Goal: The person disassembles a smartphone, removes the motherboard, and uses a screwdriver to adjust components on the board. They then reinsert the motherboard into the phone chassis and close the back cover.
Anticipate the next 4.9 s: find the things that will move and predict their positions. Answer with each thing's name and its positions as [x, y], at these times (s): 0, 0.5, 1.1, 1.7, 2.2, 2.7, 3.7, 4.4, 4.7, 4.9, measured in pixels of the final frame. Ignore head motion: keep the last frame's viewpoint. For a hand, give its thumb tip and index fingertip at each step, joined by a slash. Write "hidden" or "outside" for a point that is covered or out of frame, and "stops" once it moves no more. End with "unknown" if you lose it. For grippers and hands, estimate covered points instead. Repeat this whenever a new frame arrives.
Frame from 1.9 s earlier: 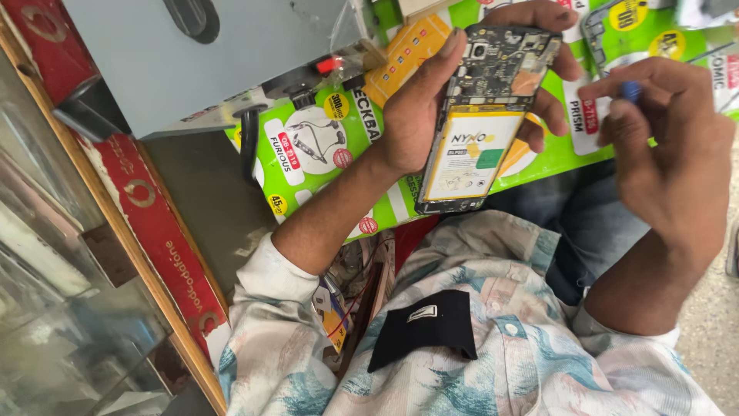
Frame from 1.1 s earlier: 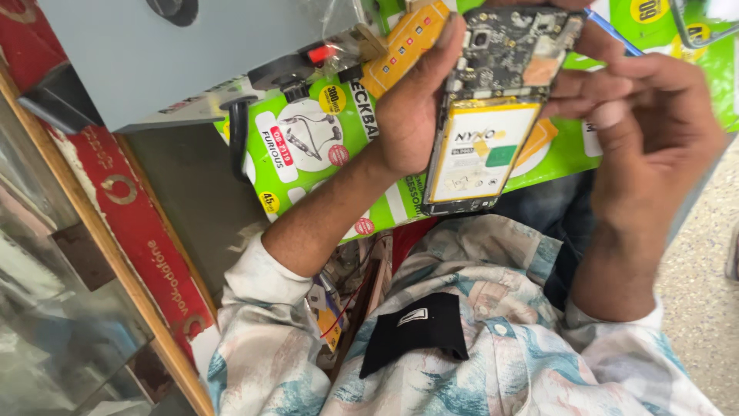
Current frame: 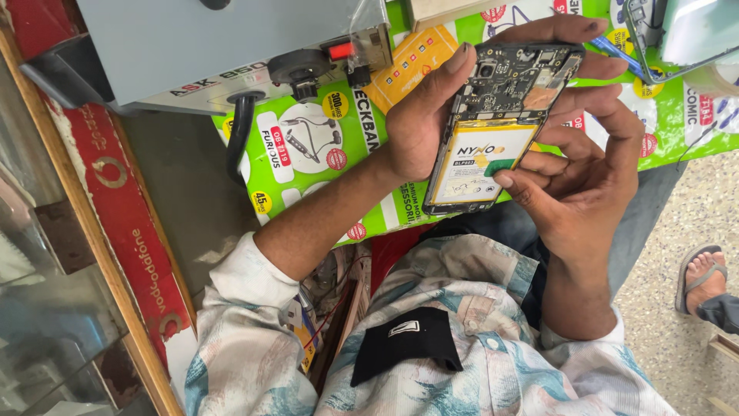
opened smartphone with battery: [500, 127] [501, 125] [503, 127] [504, 130] [505, 134] [512, 148] [555, 164] [531, 166] [516, 166] [517, 166]
phone motherboard: [520, 80] [515, 73] [519, 77] [522, 82] [524, 88] [545, 115] hidden [552, 152] [538, 137] [539, 134]
left hand: [455, 57]/[561, 52] [464, 35]/[556, 47] [469, 42]/[557, 53] [472, 51]/[557, 54] [472, 54]/[565, 59] [511, 92]/[581, 92] [533, 167]/[592, 140] [517, 135]/[592, 126] [503, 101]/[580, 117] [501, 94]/[580, 115]
right hand: [507, 173]/[596, 102] [508, 172]/[591, 102] [509, 174]/[583, 105] [509, 176]/[583, 110] [510, 179]/[584, 112] [594, 142]/[599, 135] [580, 162]/[593, 166] [569, 174]/[576, 163] [533, 185]/[556, 172] [529, 181]/[556, 169]

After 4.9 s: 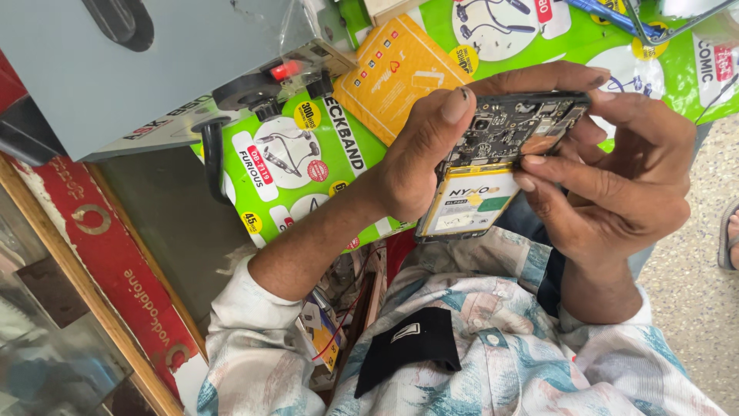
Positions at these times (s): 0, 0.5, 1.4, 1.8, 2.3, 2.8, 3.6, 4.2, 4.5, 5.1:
opened smartphone with battery: [497, 165] [498, 173] [524, 211] [524, 216] [525, 180] [539, 139] [585, 160] [594, 142] [598, 140] [584, 146]
phone motherboard: [516, 128] [520, 139] hidden hidden hidden [515, 172] [594, 205] [578, 207] [576, 209] [589, 208]
left hand: [455, 100]/[559, 102] [472, 115]/[561, 109] [524, 277]/[596, 161] [530, 304]/[615, 166] [534, 285]/[571, 104] [575, 241]/[486, 136] [530, 215]/[535, 200] [535, 208]/[528, 201] [527, 212]/[535, 208] [540, 224]/[543, 211]
right hand: [517, 176]/[544, 161] [514, 177]/[542, 175] [559, 181]/[589, 189] [575, 171]/[591, 191] [574, 200]/[613, 127] [532, 186]/[572, 89] [557, 135]/[568, 119] [564, 127]/[597, 122] [564, 136]/[600, 129] [554, 122]/[590, 111]

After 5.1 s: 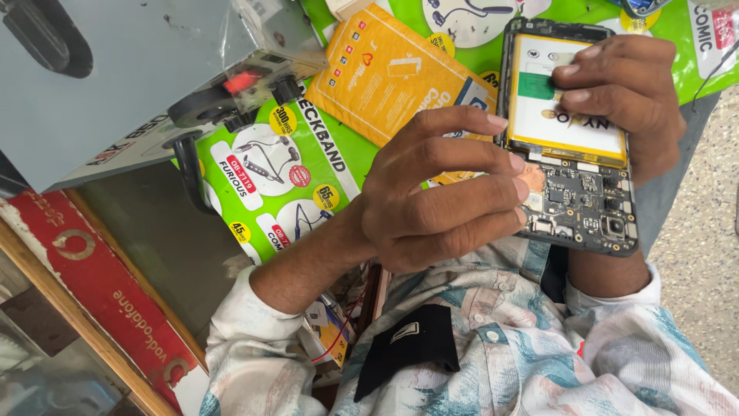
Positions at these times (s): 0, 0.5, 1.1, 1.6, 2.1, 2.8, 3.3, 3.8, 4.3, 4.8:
opened smartphone with battery: [567, 136] [561, 139] [559, 138] [554, 142] [561, 151] [573, 187] [574, 196] [594, 171] [575, 150] [567, 169]
phone motherboard: [575, 203] [575, 195] [575, 191] [567, 185] [561, 197] [549, 219] [550, 227] [596, 246] [687, 152] [669, 182]
left hand: [520, 226]/[520, 214] [502, 216]/[522, 210] [503, 211]/[524, 209] [496, 193]/[504, 187] [499, 191]/[500, 187] [506, 195]/[475, 181] [507, 198]/[480, 184] [511, 239]/[505, 225] [502, 185]/[545, 175] [489, 198]/[524, 191]
right hand: [538, 109]/[576, 96] [537, 100]/[560, 87] [541, 99]/[557, 89] [524, 106]/[560, 83] [546, 134]/[611, 122] [598, 202]/[659, 188] [609, 229]/[662, 199] [554, 210]/[617, 157] [665, 141]/[720, 71] [647, 250]/[709, 132]

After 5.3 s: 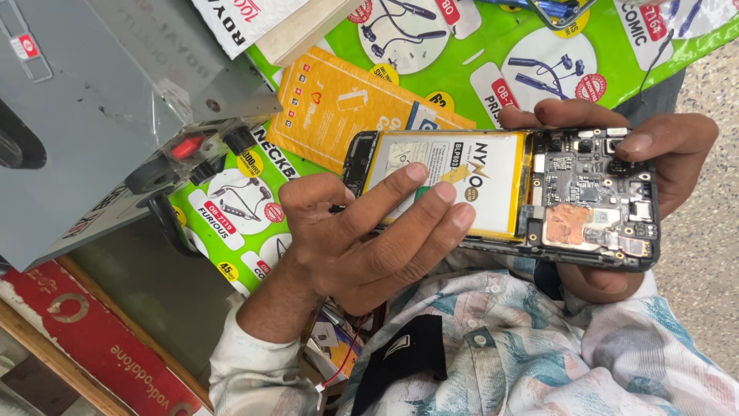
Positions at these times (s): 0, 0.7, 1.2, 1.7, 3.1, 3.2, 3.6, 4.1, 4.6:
opened smartphone with battery: [503, 192] [504, 194] [502, 200] [499, 200] [491, 203] [491, 203] [489, 197] [491, 186] [486, 158]
phone motherboard: [597, 196] [600, 196] [601, 198] [593, 197] [570, 223] [571, 223] [566, 222] [565, 223] [555, 156]
left hand: [430, 226]/[467, 214] [430, 229]/[466, 212] [433, 235]/[463, 224] [424, 230]/[460, 216] [418, 214]/[442, 198] [419, 209]/[443, 195] [417, 197]/[441, 188] [408, 191]/[442, 182] [453, 203]/[461, 194]
right hand: [589, 267]/[634, 140] [598, 252]/[643, 170] [652, 185]/[555, 130] [622, 191]/[566, 138] [548, 230]/[615, 187] [548, 232]/[619, 188] [545, 230]/[612, 190] [547, 232]/[612, 189] [573, 265]/[650, 74]

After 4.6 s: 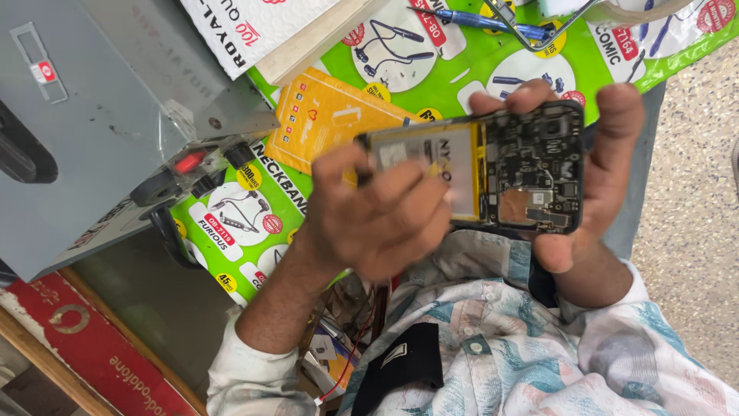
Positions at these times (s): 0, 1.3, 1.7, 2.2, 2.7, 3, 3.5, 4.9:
opened smartphone with battery: [471, 170] [420, 126] [423, 129] [428, 133] [428, 134] [431, 135] [423, 140] [419, 137]
phone motherboard: [535, 168] [456, 84] [457, 84] [462, 87] [462, 87] [464, 89] [456, 92] [452, 102]
left hand: [443, 213]/[449, 204] [440, 160]/[403, 70] [443, 153]/[402, 75] [434, 145]/[411, 78] [427, 140]/[410, 83] [433, 139]/[414, 84] [443, 165]/[406, 72] [442, 162]/[400, 67]
right hand: [554, 270]/[617, 91] [444, 137]/[453, 122] [447, 136]/[458, 118] [438, 134]/[453, 130] [433, 135]/[447, 120] [430, 133]/[446, 120] [502, 102]/[516, 87] [484, 137]/[498, 116]

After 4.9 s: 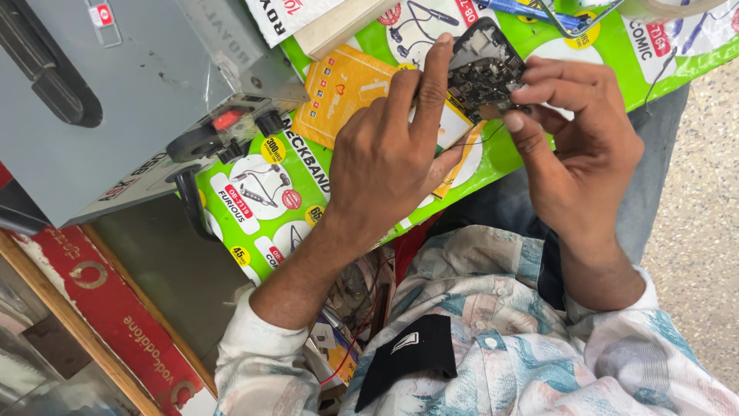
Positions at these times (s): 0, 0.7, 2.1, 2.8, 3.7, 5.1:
opened smartphone with battery: [453, 111] [432, 92] [432, 94] [432, 97] [421, 98] [421, 98]
phone motherboard: [485, 83] [545, 59] [542, 105] [555, 160] [537, 188] [495, 229]
left hand: [467, 145]/[442, 39] [455, 124]/[392, 24] [455, 112]/[390, 25] [452, 122]/[400, 19] [508, 238]/[500, 131] [503, 196]/[491, 118]
right hand: [514, 120]/[530, 98] [533, 86]/[558, 73] [583, 128]/[649, 158] [618, 176]/[669, 199] [593, 200]/[633, 211] [543, 203]/[547, 198]

